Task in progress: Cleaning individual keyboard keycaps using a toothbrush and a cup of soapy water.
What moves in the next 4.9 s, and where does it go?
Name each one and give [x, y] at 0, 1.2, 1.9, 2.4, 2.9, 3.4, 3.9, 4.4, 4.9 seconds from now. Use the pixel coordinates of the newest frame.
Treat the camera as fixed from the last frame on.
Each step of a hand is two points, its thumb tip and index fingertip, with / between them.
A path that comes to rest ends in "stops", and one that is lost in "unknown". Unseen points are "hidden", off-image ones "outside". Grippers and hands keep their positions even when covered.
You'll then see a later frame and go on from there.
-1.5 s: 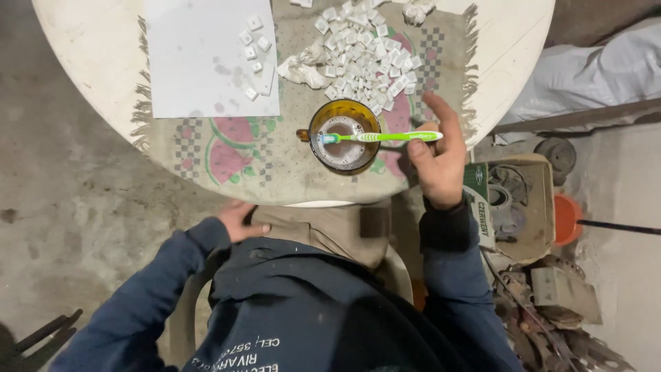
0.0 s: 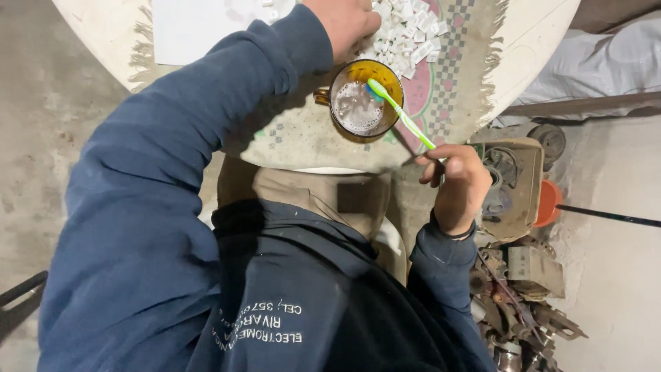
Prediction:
green and white toothbrush: [407, 121] [377, 145] [372, 143] [367, 147] [373, 159] [387, 159] [373, 154] [379, 155] [380, 162]
white keycap: hidden [363, 106] [358, 111] [359, 105] [372, 121] [362, 113] [355, 116] [361, 114] [371, 119]
left hand: [355, 41]/[363, 31] [359, 118]/[366, 92] [355, 120]/[356, 98] [361, 115]/[363, 92] [368, 128]/[371, 96] [363, 126]/[360, 104] [358, 123]/[361, 107] [357, 116]/[363, 107] [361, 131]/[367, 113]
right hand: [462, 163]/[437, 153] [389, 173]/[384, 155] [385, 170]/[383, 152] [369, 175]/[376, 146] [376, 181]/[381, 158] [388, 187]/[388, 165] [386, 178]/[383, 160] [388, 176]/[392, 157] [392, 178]/[395, 161]

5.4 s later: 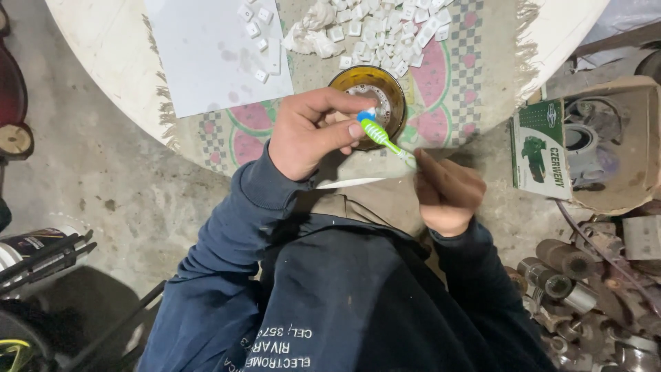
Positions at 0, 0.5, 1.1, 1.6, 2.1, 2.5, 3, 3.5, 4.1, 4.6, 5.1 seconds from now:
green and white toothbrush: [402, 154] [397, 153] [400, 144] [398, 149] [406, 142] [405, 147] [406, 154] [403, 152] [399, 142] [394, 141] [401, 145]
white keycap: [370, 113] [365, 108] [365, 120] [369, 113] [377, 116] [372, 108] [369, 106] [361, 119] [358, 108] [371, 130] hidden
left hand: [359, 128]/[368, 106] [353, 121]/[364, 101] [362, 128]/[363, 107] [361, 132]/[365, 108] [360, 114]/[382, 109] [357, 106]/[381, 99] [370, 121]/[385, 88] [358, 129]/[355, 108] [355, 125]/[348, 109] [366, 135]/[351, 126] [373, 128]/[361, 123]
right hand: [425, 170]/[423, 148] [424, 169]/[420, 147] [419, 164]/[417, 141] [417, 171]/[413, 147] [419, 164]/[420, 142] [421, 168]/[421, 147] [419, 175]/[422, 153] [421, 174]/[418, 151] [417, 171]/[415, 145] [406, 169]/[404, 144] [409, 179]/[408, 153]

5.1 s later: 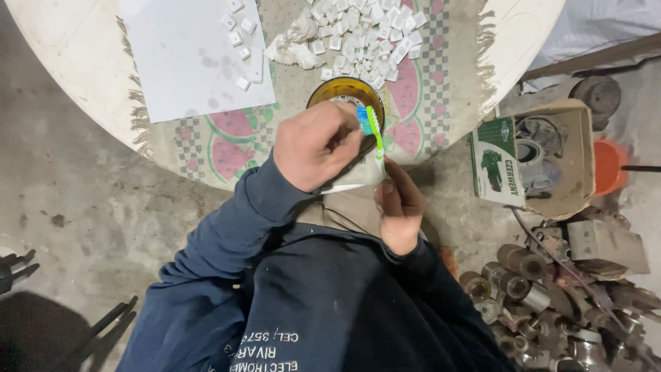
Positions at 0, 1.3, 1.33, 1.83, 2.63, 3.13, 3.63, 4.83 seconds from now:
green and white toothbrush: [380, 153] [528, 207] [526, 210] [433, 187] [443, 169] [449, 159] [490, 155] [465, 172]
white keycap: hidden hidden hidden hidden hidden hidden [466, 151] [376, 197]
left hand: [358, 134]/[348, 128] [418, 205]/[428, 195] [422, 203]/[433, 192] [389, 186]/[385, 172] [405, 186]/[404, 187] [429, 197]/[432, 195] [454, 187]/[461, 173] [376, 207]/[375, 193]
right hand: [388, 184]/[386, 161] [513, 211]/[513, 205] [508, 211]/[510, 206] [429, 192]/[429, 188] [410, 177]/[406, 178] [439, 162]/[448, 163] [467, 155]/[471, 152] [470, 208]/[475, 162]

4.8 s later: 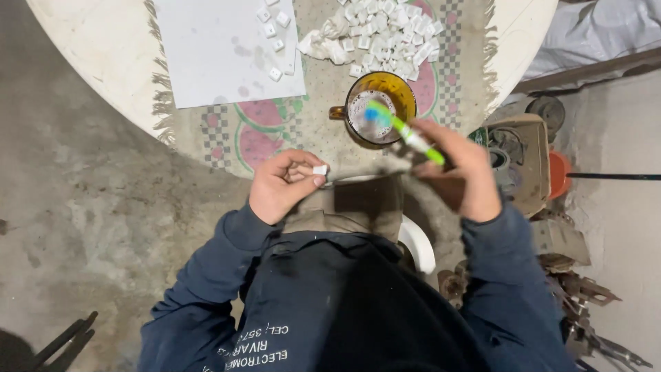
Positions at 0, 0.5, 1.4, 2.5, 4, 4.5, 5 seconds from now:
green and white toothbrush: [407, 133] [404, 133] [372, 162] [385, 158] [375, 153] [389, 156] [438, 116]
white keycap: [320, 169] [331, 143] [358, 124] [354, 123] hidden [351, 125] hidden
left hand: [320, 180]/[319, 165] [330, 150]/[326, 134] [354, 132]/[349, 124] [349, 129]/[347, 114] [357, 135]/[357, 138] [344, 126]/[349, 121] [363, 125]/[362, 119]
right hand: [412, 172]/[416, 122] [422, 138]/[425, 134] [379, 192]/[380, 170] [393, 185]/[396, 167] [380, 175]/[386, 163] [396, 174]/[401, 167] [462, 132]/[460, 123]

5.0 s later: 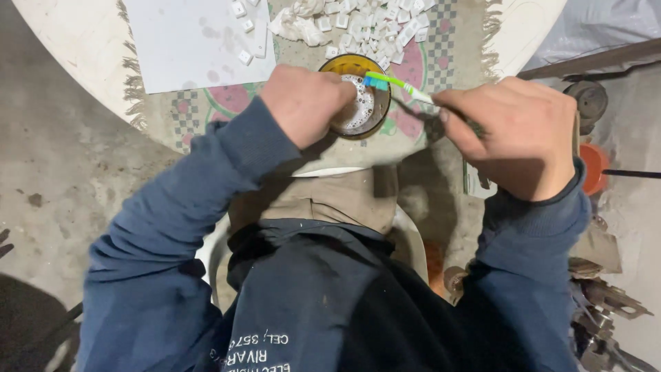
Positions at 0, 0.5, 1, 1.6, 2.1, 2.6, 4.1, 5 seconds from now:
green and white toothbrush: [416, 94] [460, 83] [431, 110] [363, 117] [396, 114] [372, 123] [359, 139] [364, 139]
white keycap: hidden hidden hidden [324, 100] [333, 99] [267, 174] [311, 111] [322, 108]
left hand: [345, 104]/[345, 97] [346, 96]/[346, 90] [325, 102]/[335, 88] [321, 110]/[320, 94] [324, 105]/[327, 90] [283, 126]/[285, 112] [314, 122]/[306, 102] [326, 120]/[318, 114]
right hand: [445, 113]/[442, 101] [482, 110]/[483, 95] [456, 125]/[459, 115] [385, 121]/[395, 118] [418, 131]/[412, 118] [392, 147]/[392, 130] [374, 170]/[370, 145] [378, 164]/[373, 151]

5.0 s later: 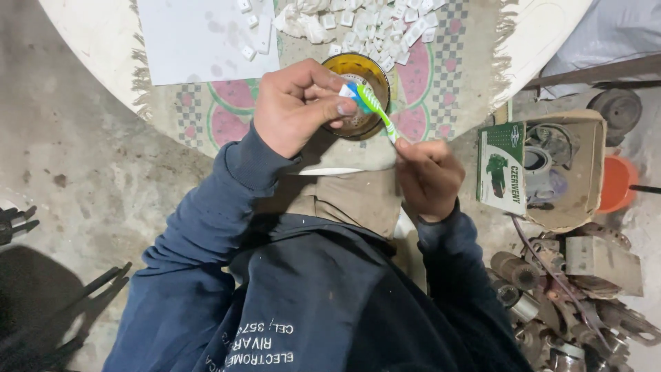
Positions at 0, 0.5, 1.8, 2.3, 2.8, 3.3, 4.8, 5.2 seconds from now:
green and white toothbrush: [389, 127] [385, 128] [397, 152] [390, 168] [393, 171] [394, 173] [445, 155] [439, 158]
white keycap: [346, 92] hidden [353, 115] [346, 135] [350, 133] hidden [346, 148] [336, 142]
left hand: [349, 106]/[342, 98] [361, 119]/[355, 112] [353, 125]/[350, 113] [353, 154]/[355, 141] [346, 148]/[351, 134] [355, 158]/[358, 140] [340, 157]/[346, 142] [328, 151]/[336, 135]
right hand: [402, 155]/[398, 142] [397, 153]/[395, 144] [406, 170]/[406, 160] [399, 175]/[400, 176] [401, 179]/[402, 180] [399, 184]/[401, 185] [448, 190]/[450, 175] [456, 186]/[461, 170]

